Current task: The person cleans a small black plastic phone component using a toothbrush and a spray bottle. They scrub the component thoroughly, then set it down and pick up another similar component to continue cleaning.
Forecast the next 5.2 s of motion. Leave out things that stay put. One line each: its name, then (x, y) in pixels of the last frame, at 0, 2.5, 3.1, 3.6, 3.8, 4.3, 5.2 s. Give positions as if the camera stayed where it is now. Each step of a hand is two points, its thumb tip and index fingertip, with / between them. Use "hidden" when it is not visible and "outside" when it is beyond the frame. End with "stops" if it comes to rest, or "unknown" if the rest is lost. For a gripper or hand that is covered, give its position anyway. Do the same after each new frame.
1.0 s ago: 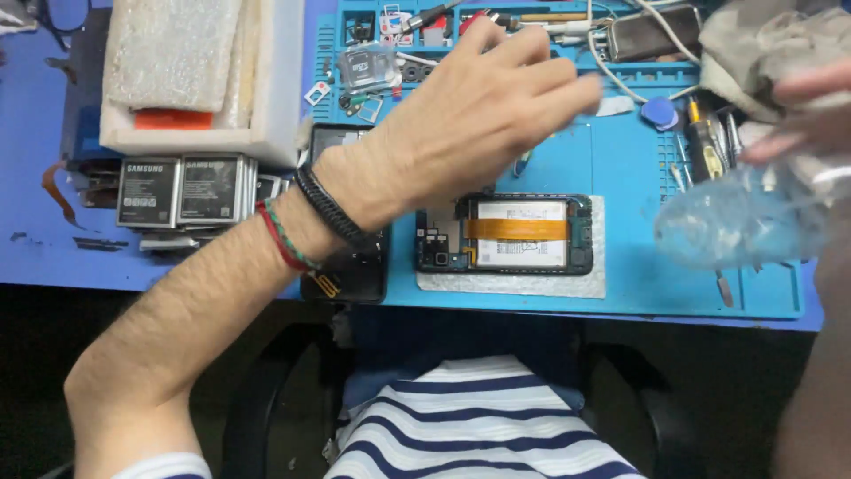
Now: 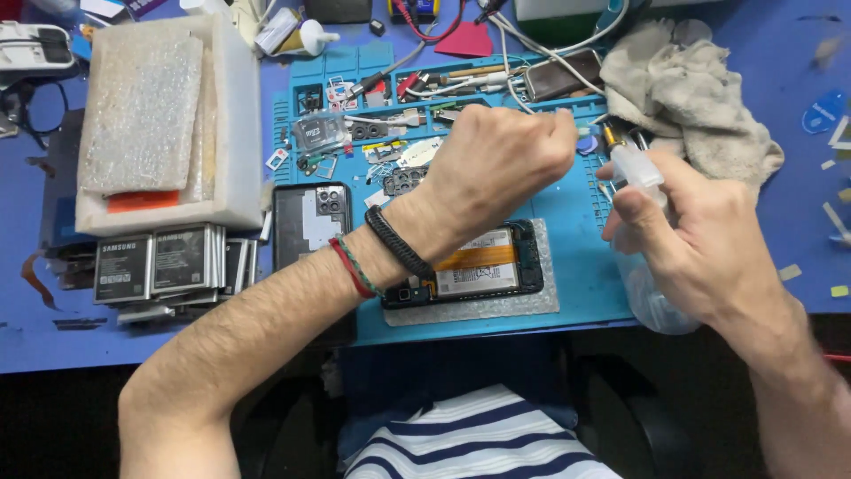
clear plastic spray bottle: (652, 253) outside outside outside outside outside hidden
green and white toothbrush: hidden hidden (503, 87) (501, 115) (526, 100) (539, 109) (518, 145)
black plastic phone board cover: (407, 182) (407, 182) (419, 199) (420, 197) (428, 163) (488, 124) (459, 189)
left hand: (529, 117)/(534, 156) (326, 152)/(305, 172) (421, 202)/(405, 151) (413, 171)/(417, 168) (417, 142)/(427, 137) (461, 152)/(471, 124) (458, 247)/(450, 126)
right hand: (627, 192)/(605, 182) (366, 145)/(347, 116) (501, 102)/(503, 88) (495, 122)/(501, 116) (519, 114)/(503, 117) (506, 107)/(512, 128) (474, 154)/(477, 167)

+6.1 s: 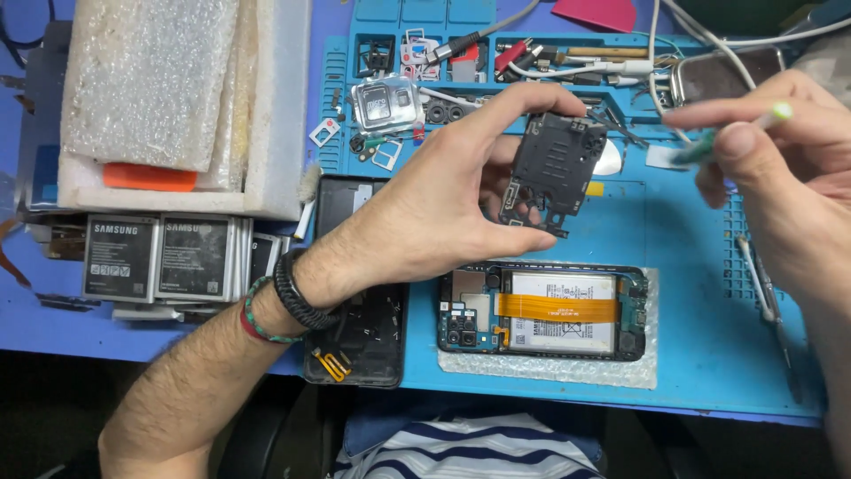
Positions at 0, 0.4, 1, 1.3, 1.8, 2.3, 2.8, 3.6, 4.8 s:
green and white toothbrush: (725, 138) (697, 139) (679, 154) (662, 162) (734, 115) (638, 178) (617, 193) (584, 231) (599, 204)
black plastic phone board cover: (553, 173) (558, 186) (559, 191) (565, 196) (563, 186) (564, 190) (559, 186) (561, 181) (562, 197)
left hand: (550, 242)/(580, 121) (553, 257)/(588, 134) (552, 267)/(593, 149) (557, 271)/(601, 153) (562, 271)/(598, 135) (562, 271)/(600, 143) (563, 270)/(595, 142) (552, 255)/(599, 134) (562, 273)/(604, 152)
right hand: (719, 129)/(682, 114) (693, 132)/(721, 123) (695, 136)/(684, 130) (667, 142)/(665, 148) (741, 107)/(724, 100) (644, 165)/(641, 160) (623, 178)/(614, 176) (594, 215)/(588, 223) (610, 190)/(600, 192)

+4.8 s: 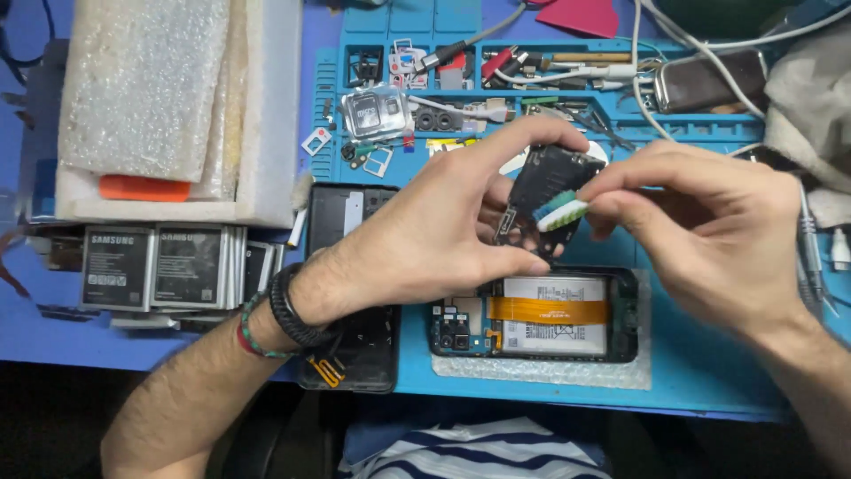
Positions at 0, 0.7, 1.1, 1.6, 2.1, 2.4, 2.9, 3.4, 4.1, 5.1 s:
green and white toothbrush: (585, 206) (634, 142) (637, 172) (585, 219) (623, 205) (644, 193) (634, 233) (617, 224) (624, 170) hidden
black plastic phone board cover: (548, 200) (552, 190) (590, 129) (543, 161) (529, 198) (537, 224) (548, 223) (537, 213) (537, 223) (586, 118)
left hand: (550, 274)/(585, 154) (549, 268)/(588, 118) (555, 205)/(523, 13) (562, 212)/(572, 94) (540, 235)/(539, 162) (552, 263)/(556, 188) (566, 274)/(577, 176) (553, 256)/(564, 165) (550, 253)/(560, 182) (574, 224)/(535, 12)
right hand: (595, 192)/(586, 194) (639, 130)/(632, 130) (642, 145)/(634, 151) (588, 195)/(584, 208) (631, 192)/(621, 194) (651, 170)/(643, 180) (646, 216)/(631, 225) (619, 204)/(614, 217) (633, 149)/(626, 161) (640, 132)/(633, 145)

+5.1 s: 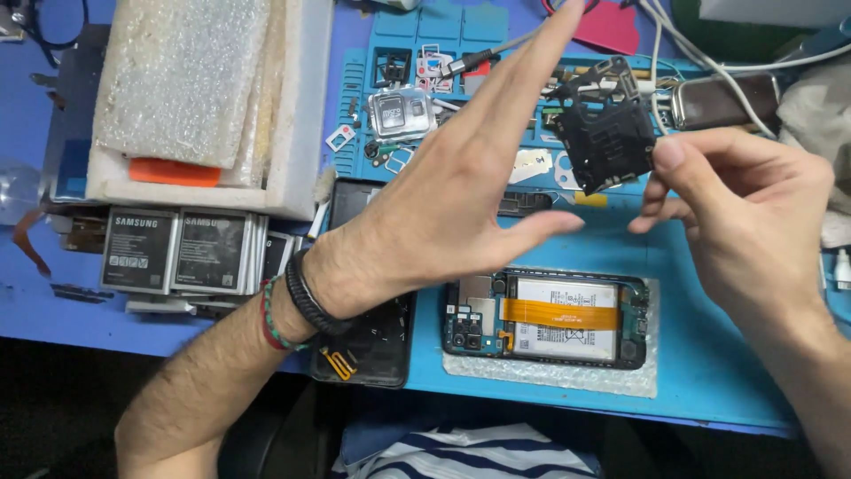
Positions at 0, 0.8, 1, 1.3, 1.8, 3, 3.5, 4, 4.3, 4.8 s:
green and white toothbrush: hidden (592, 239) (655, 161) (679, 175) (582, 239) (631, 172) (596, 234) (650, 178) (622, 211) (615, 194)
black plastic phone board cover: (605, 126) (550, 192) (559, 220) (559, 210) (551, 218) (554, 230) (558, 229) (561, 231) (557, 236) (567, 235)
left hand: (589, 229)/(572, 20) (549, 240)/(587, 135) (545, 277)/(609, 155) (533, 245)/(610, 142) (520, 253)/(599, 164) (537, 277)/(604, 162) (540, 282)/(609, 163) (549, 279)/(614, 172) (542, 285)/(609, 177) (557, 288)/(634, 108)
right hand: (658, 142)/(650, 155) (599, 221)/(593, 235) (662, 137)/(652, 144) (696, 171)/(685, 159) (593, 226)/(585, 231) (641, 158)/(636, 166) (603, 219)/(599, 225) (657, 158)/(654, 170) (630, 200)/(628, 201) (629, 179)/(626, 183)

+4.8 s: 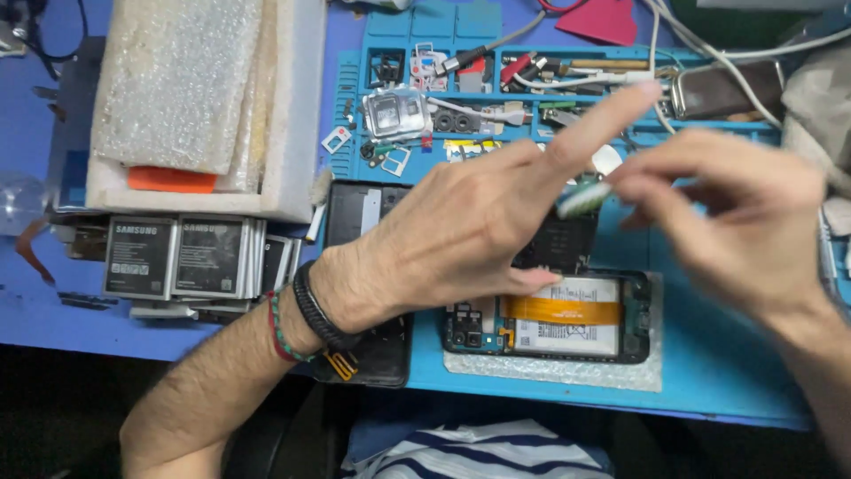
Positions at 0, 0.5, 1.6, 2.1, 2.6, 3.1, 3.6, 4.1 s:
green and white toothbrush: (606, 190) (605, 192) (605, 192) (601, 203) (596, 215) (592, 226) (679, 128) (636, 180)
black plastic phone board cover: (558, 233) (558, 237) (561, 227) (566, 213) (574, 162) (549, 198) stops
left hand: (551, 286)/(619, 104) (544, 289)/(619, 110) (539, 277)/(607, 106) (523, 215)/(636, 143) (543, 227)/(580, 103) (507, 191)/(578, 164) (484, 187)/(570, 162) (510, 189)/(578, 166)
right hand: (620, 175)/(618, 179) (614, 177)/(614, 181) (615, 179)/(614, 180) (612, 183)/(613, 200) (601, 186)/(595, 218) (595, 208)/(587, 216) (703, 108)/(688, 112) (656, 154)/(642, 165)

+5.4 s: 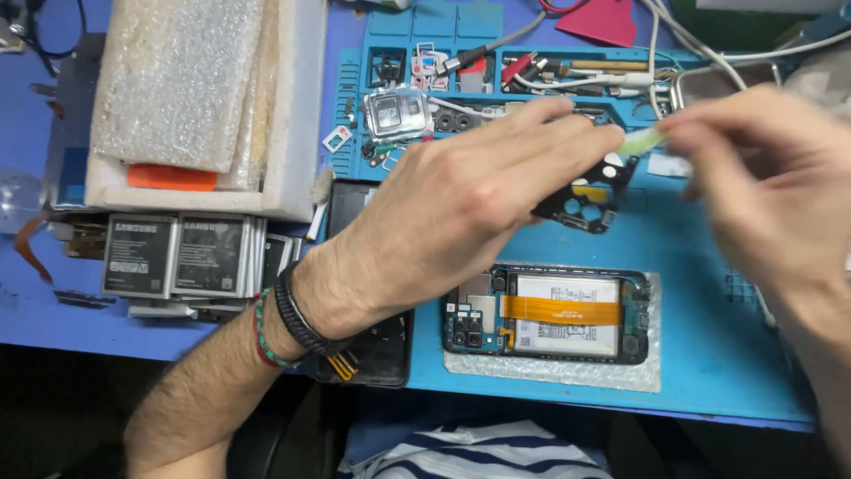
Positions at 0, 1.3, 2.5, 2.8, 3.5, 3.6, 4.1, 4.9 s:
green and white toothbrush: (658, 136) (596, 229) (695, 156) (700, 123) (626, 171) (586, 214) (636, 160) (611, 181)
black plastic phone board cover: (582, 193) (543, 195) (551, 217) (552, 200) (547, 209) (549, 213) (550, 214) (555, 224)
left hand: (521, 166)/(611, 136) (541, 248)/(570, 136) (548, 278)/(587, 169) (549, 261)/(597, 126) (535, 250)/(580, 164) (540, 261)/(585, 167) (540, 260)/(588, 166) (537, 277)/(600, 116)
right hand: (675, 122)/(660, 120) (602, 213)/(594, 218) (724, 135)/(707, 146) (717, 112)/(705, 108) (637, 151)/(631, 151) (595, 207)/(584, 199) (645, 142)/(640, 141) (627, 170)/(618, 165)

